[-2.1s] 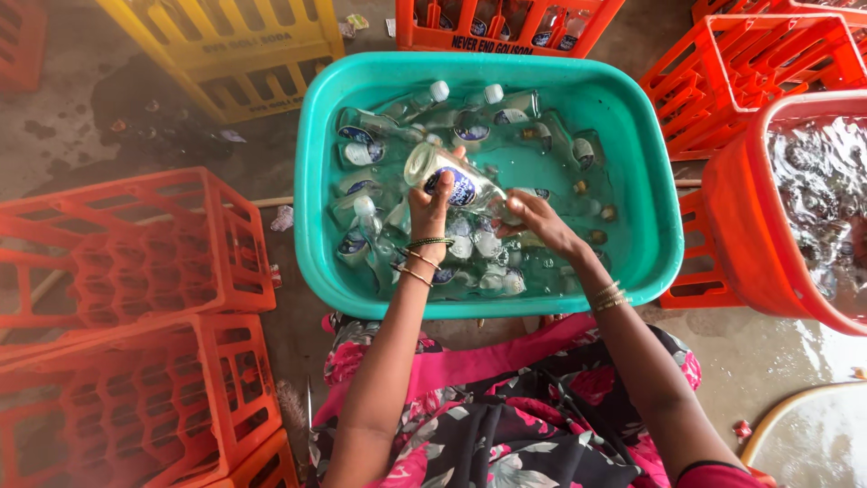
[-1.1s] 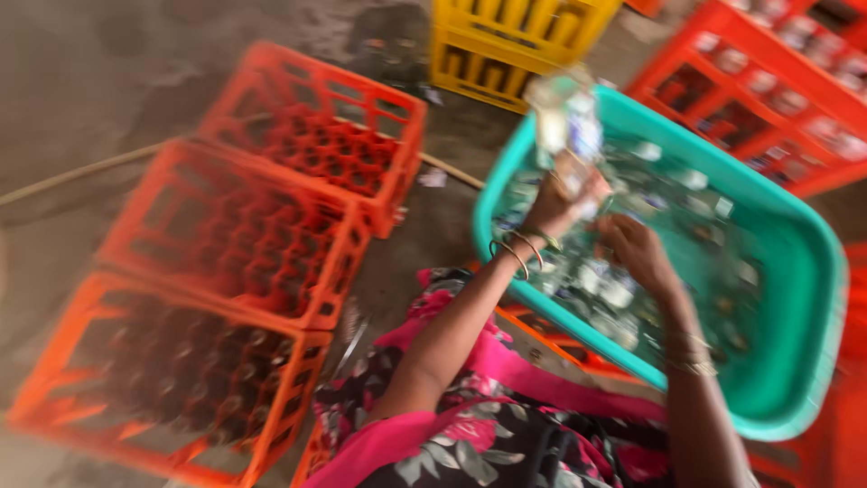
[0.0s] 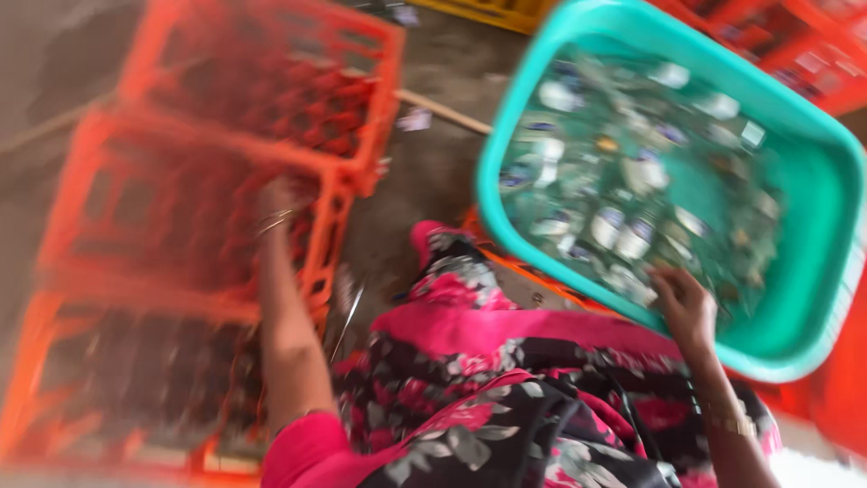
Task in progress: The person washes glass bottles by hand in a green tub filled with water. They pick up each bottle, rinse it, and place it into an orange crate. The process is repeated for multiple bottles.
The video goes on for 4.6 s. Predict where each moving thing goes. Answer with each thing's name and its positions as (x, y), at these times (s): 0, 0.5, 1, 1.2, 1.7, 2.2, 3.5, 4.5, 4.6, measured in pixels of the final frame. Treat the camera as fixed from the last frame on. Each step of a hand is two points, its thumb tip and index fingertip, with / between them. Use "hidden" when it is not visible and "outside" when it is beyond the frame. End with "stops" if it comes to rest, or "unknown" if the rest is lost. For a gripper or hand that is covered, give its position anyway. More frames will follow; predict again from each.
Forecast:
clear glass soda bottle with blue label and white cap: hidden (533, 193) (672, 162) (734, 187) (703, 219) (719, 219) (748, 232) (816, 242) (814, 241)
left hand: (312, 188)/(292, 171) (328, 188)/(326, 175) (564, 164)/(563, 108) (662, 174)/(648, 152) (641, 170)/(626, 177) (675, 196)/(670, 159) (735, 197)/(707, 172) (817, 209)/(777, 172) (816, 210)/(775, 171)
right hand: (655, 281)/(654, 272) (530, 162)/(555, 152) (728, 146)/(757, 138) (809, 197)/(805, 189) (742, 240)/(736, 234) (731, 266)/(740, 246) (717, 269)/(746, 251) (746, 273)/(776, 260) (743, 274)/(773, 260)

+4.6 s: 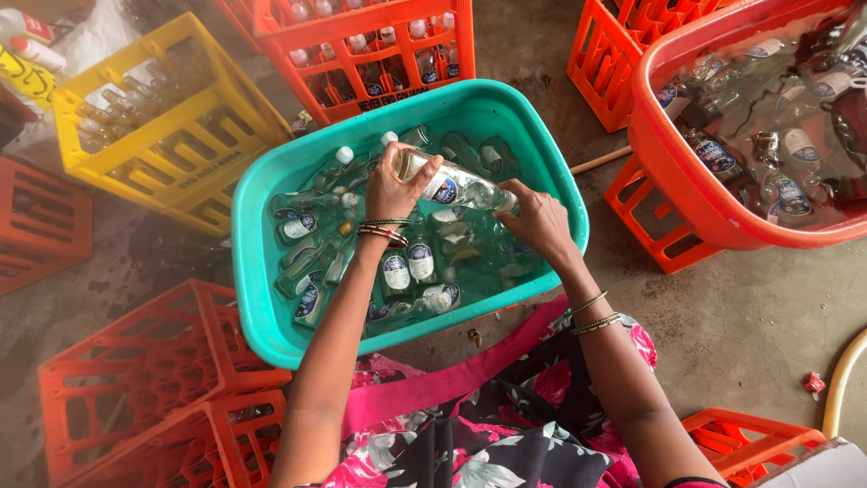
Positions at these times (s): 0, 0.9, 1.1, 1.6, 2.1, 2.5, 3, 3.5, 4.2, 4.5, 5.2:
clear glass soda bottle with blue label and white cap: (452, 183) (452, 208) (452, 204) (457, 193) (458, 189) (457, 187) (447, 176) (401, 216) (395, 214) (395, 224) (425, 198)
left hand: (440, 162)/(414, 157) (403, 195)/(415, 211) (418, 203)/(407, 192) (433, 205)/(412, 172) (435, 201)/(413, 165) (436, 196)/(414, 159) (432, 185)/(416, 137) (364, 180)/(380, 186) (347, 195)/(380, 178) (346, 191)/(375, 193) (413, 180)/(425, 174)
right hand: (496, 217)/(502, 189) (498, 211)/(511, 195) (501, 214)/(506, 187) (504, 209)/(510, 181) (502, 210)/(510, 183) (501, 210)/(509, 181) (487, 218)/(488, 189) (482, 166)/(472, 167) (420, 208)/(418, 210) (462, 167)/(449, 171) (438, 236)/(457, 204)

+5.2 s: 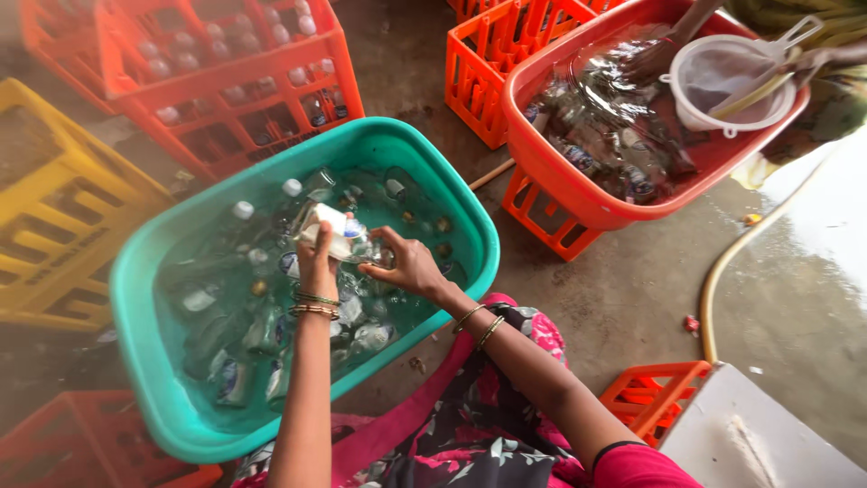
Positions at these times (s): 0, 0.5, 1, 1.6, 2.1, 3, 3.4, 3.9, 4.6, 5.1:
clear glass soda bottle with blue label and white cap: (341, 237) (357, 211) outside outside (72, 484) outside hidden hidden hidden hidden
clear glass soda bottle with blue label and white cap: hidden hidden (305, 275) (305, 275) (305, 275) (305, 275) (305, 275) (316, 267) (277, 304) (317, 273)
left hand: (325, 222)/(336, 213) (401, 238)/(391, 230) (17, 359)/(33, 368) outside (107, 481)/(84, 482) outside outside outside outside (336, 306)/(317, 284)
right hand: (362, 272)/(374, 236) (366, 250)/(379, 223) (379, 296)/(348, 266) (396, 310)/(384, 305) (425, 298)/(419, 301) (427, 292)/(423, 293) (364, 304)/(361, 293) (298, 291)/(295, 274) (274, 313)/(285, 245) (329, 256)/(323, 219)

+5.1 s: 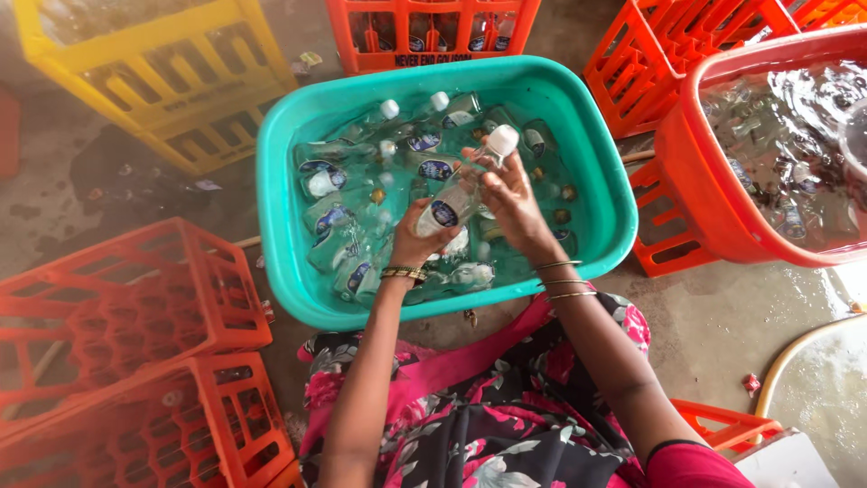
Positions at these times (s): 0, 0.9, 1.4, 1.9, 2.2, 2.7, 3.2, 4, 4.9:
clear glass soda bottle with blue label and white cap: (461, 190) (479, 208) (466, 193) (466, 197) (464, 195) (463, 196) (461, 198) (459, 190) (503, 139)
left hand: (456, 230)/(439, 203) (429, 193)/(439, 200) (436, 192)/(411, 172) (439, 196)/(411, 170) (439, 195)/(411, 170) (439, 196)/(410, 170) (444, 202)/(413, 171) (445, 191)/(415, 160) (518, 129)/(477, 96)
right hand: (488, 177)/(487, 138) (530, 181)/(534, 198) (515, 208)/(514, 186) (511, 214)/(513, 190) (510, 216)/(512, 191) (508, 217)/(510, 194) (505, 220)/(508, 194) (500, 211)/(504, 186) (524, 181)/(532, 160)

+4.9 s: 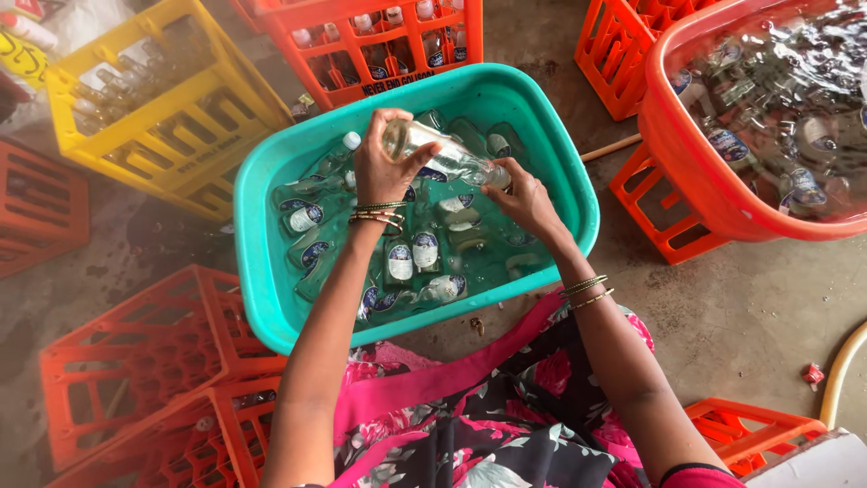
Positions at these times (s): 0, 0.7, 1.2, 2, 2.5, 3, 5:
clear glass soda bottle with blue label and white cap: (442, 155) (438, 185) (433, 164) (418, 194) (252, 189) (163, 404) hidden
left hand: (442, 145)/(404, 119) (393, 181)/(396, 178) (402, 155)/(384, 135) (426, 190)/(391, 150) (304, 202)/(311, 205) (189, 408)/(162, 427) (198, 299)/(168, 297)
right hand: (482, 189)/(491, 165) (490, 166)/(481, 158) (503, 161)/(491, 163) (469, 183)/(463, 216) (434, 238)/(426, 234) (444, 258)/(434, 241) (430, 299)/(435, 292)

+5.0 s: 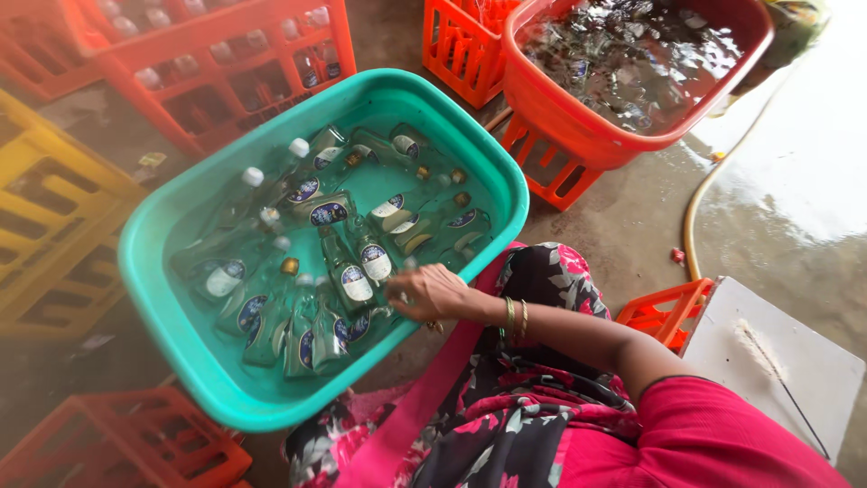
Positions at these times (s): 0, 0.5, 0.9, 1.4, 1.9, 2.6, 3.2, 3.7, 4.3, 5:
clear glass soda bottle with blue label and white cap: (420, 228) (403, 216) (401, 203) (383, 197) (369, 225) (378, 224) (382, 230) (365, 231) (359, 235) (414, 135)
left hand: (110, 421)/(59, 439) (379, 304)/(352, 281) (389, 284)/(366, 267) (352, 213)/(339, 206) (311, 228)/(335, 227) (324, 231)/(331, 240) (327, 240)/(335, 250) (329, 237)/(320, 244) (330, 236)/(312, 246) (358, 129)/(355, 145)
right hand: (397, 304)/(398, 296) (399, 231)/(390, 201) (378, 213)/(366, 191) (400, 225)/(357, 193) (413, 194)/(400, 189) (421, 181)/(412, 196) (420, 199)/(420, 204) (420, 230)/(415, 205) (419, 231)/(414, 209) (471, 167)/(478, 119)

